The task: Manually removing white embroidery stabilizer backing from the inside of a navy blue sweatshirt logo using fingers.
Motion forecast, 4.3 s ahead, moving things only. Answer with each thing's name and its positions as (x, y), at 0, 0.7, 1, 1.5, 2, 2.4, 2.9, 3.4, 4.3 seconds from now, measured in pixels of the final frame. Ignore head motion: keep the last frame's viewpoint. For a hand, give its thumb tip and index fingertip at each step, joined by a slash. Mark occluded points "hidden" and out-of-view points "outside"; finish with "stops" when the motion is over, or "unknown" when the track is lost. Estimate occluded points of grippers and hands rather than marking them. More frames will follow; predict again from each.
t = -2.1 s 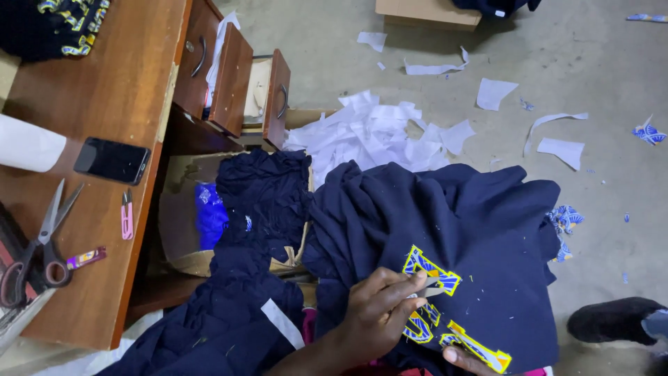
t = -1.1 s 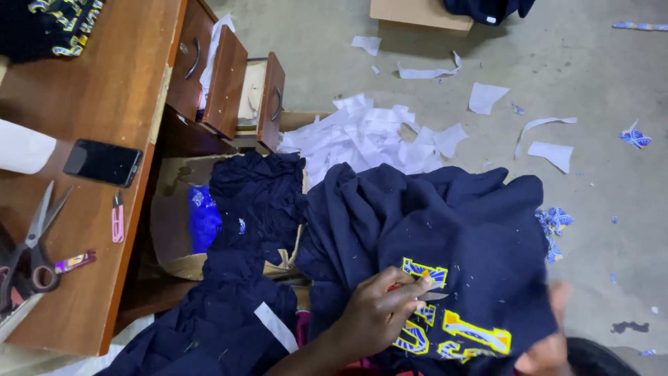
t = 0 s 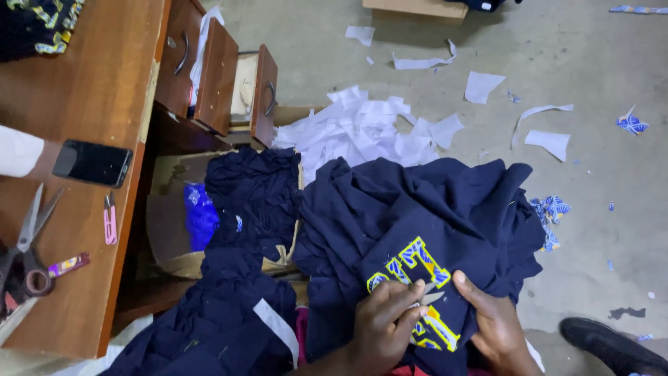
small metal thread snips: (422, 298) (434, 299) (435, 299) (437, 302) (436, 302) (434, 297) (417, 285) (423, 296) (412, 286)
left hand: (422, 311)/(422, 288) (430, 307)/(435, 292) (432, 307)/(435, 287) (434, 312)/(437, 289) (431, 309)/(434, 290) (427, 306)/(431, 287) (416, 297)/(419, 275) (409, 303)/(420, 282) (402, 293)/(410, 278)
right hand: (461, 279)/(449, 263) (464, 295)/(466, 273) (465, 295)/(466, 274) (468, 296)/(469, 274) (466, 296)/(470, 278) (460, 296)/(467, 279) (477, 292)/(453, 282) (489, 282)/(449, 268) (481, 296)/(467, 274)

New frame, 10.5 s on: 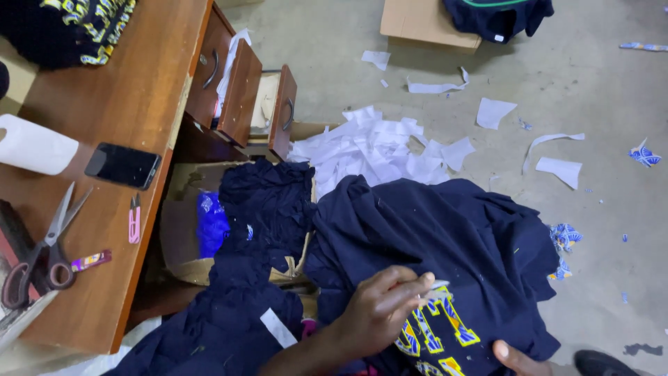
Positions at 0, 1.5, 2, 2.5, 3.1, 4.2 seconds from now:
small metal thread snips: (429, 290) (434, 292) (427, 294) (431, 307) (420, 297) (428, 296)
left hand: (417, 300)/(431, 284) (425, 295)/(437, 283) (431, 298)/(433, 275) (432, 320)/(439, 292) (419, 306)/(421, 285) (425, 306)/(426, 286)

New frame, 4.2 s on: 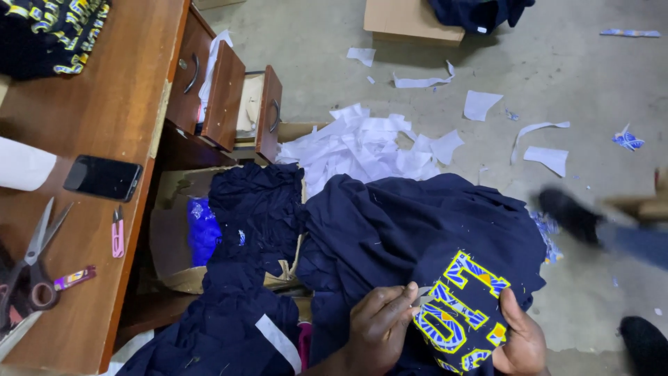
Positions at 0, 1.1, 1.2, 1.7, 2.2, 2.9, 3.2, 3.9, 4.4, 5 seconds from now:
right hand: (509, 293)/(471, 279) (508, 294)/(468, 282) (506, 294)/(468, 282) (494, 305)/(474, 298) (494, 306)/(467, 291) (491, 306)/(465, 291) (487, 303)/(466, 294) (486, 299)/(471, 288) (486, 305)/(468, 292) (497, 285)/(469, 283)

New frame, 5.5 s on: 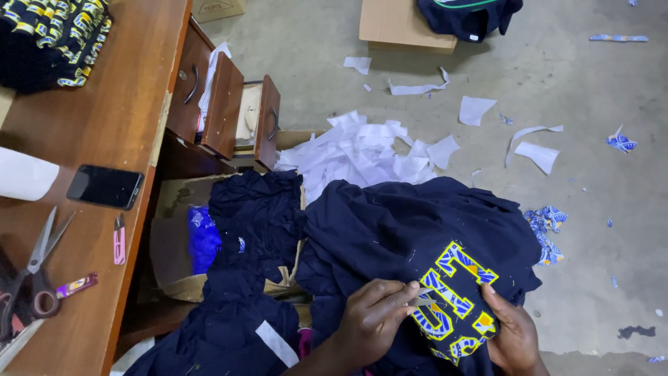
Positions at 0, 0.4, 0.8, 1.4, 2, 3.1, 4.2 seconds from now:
small metal thread snips: (419, 298) (426, 307) (424, 304) (425, 301) (422, 297) (334, 273) (349, 270)
left hand: (410, 309)/(417, 285) (415, 317)/(428, 298) (411, 314)/(422, 296) (403, 312)/(423, 294) (409, 308)/(421, 287) (355, 272)/(354, 275) (371, 268)/(378, 258)
right hand: (491, 289)/(463, 283) (480, 291)/(471, 277) (479, 289)/(468, 277) (483, 296)/(474, 274) (477, 298)/(465, 273) (463, 228)/(446, 234) (465, 309)/(451, 289)

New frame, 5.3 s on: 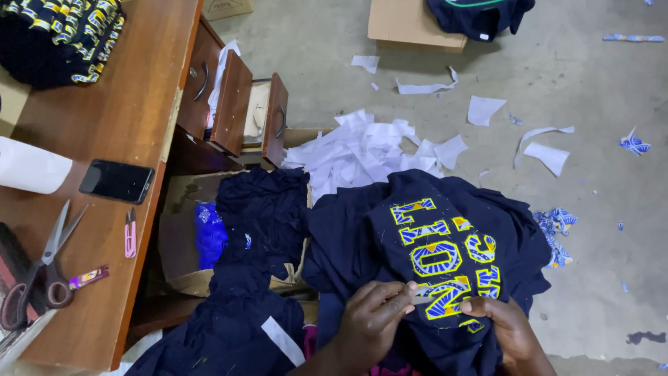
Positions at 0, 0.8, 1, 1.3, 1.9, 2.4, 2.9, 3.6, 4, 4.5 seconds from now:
small metal thread snips: (419, 295) (417, 292) (414, 292) (415, 292) (420, 290) (430, 316) (436, 308) (432, 300) stops
left hand: (410, 306)/(416, 286) (399, 303)/(414, 289) (403, 305)/(409, 284) (405, 303)/(412, 285) (405, 303)/(417, 283) (422, 328)/(427, 308) (428, 317)/(435, 298) (425, 313)/(427, 288) (428, 310)/(433, 289) (421, 309)/(433, 291)
right hand: (469, 309)/(454, 285) (468, 310)/(459, 285) (468, 311)/(459, 288) (466, 312)/(457, 286) (459, 310)/(455, 286) (472, 287)/(458, 273) (465, 285)/(451, 273) (456, 310)/(453, 277) (447, 315)/(453, 281) (446, 317)/(453, 284)

